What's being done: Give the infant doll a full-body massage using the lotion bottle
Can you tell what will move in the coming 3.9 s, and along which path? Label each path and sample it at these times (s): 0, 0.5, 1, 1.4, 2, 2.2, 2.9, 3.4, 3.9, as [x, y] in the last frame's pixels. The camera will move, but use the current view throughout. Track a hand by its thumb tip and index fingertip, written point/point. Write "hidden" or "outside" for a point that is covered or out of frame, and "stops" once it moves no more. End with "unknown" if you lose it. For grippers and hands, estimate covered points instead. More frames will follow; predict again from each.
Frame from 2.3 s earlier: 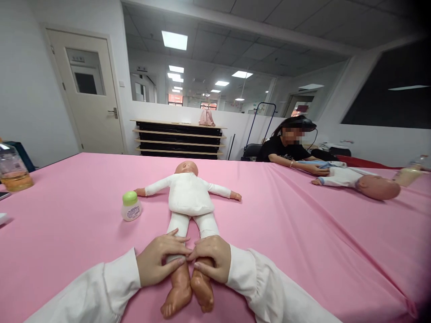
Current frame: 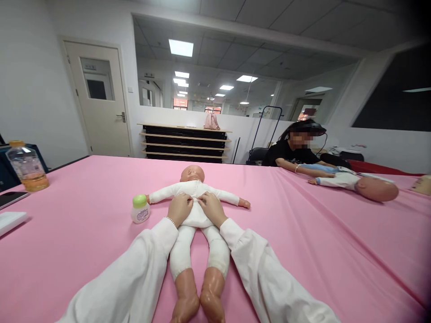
left hand: [192, 200]/[193, 203] [192, 196]/[193, 198] [193, 192]/[192, 194] [193, 202]/[196, 202] [193, 211]/[193, 214] [192, 210]/[193, 214] [189, 210]/[190, 213] [187, 208]/[192, 204] [186, 209]/[191, 205]
right hand: [199, 199]/[197, 200] [200, 197]/[198, 197] [199, 193]/[195, 192] [201, 202]/[197, 200] [204, 212]/[202, 214] [207, 212]/[205, 213] [212, 213]/[209, 214] [210, 210]/[205, 203] [210, 211]/[204, 205]

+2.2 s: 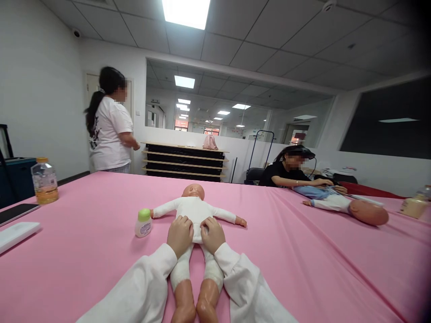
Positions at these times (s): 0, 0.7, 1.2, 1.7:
left hand: [190, 224]/[191, 229] [187, 224]/[188, 228] [186, 223]/[190, 219] [185, 224]/[190, 220]
right hand: [204, 227]/[202, 228] [208, 228]/[206, 230] [206, 225]/[202, 219] [206, 227]/[201, 221]

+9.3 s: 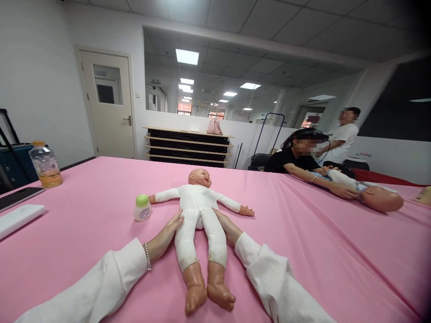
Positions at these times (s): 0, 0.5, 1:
infant doll with white cloth body: [199, 211] [255, 218] [319, 226]
left hand: [182, 215]/[185, 208] [195, 244]/[201, 238] [195, 242]/[200, 237]

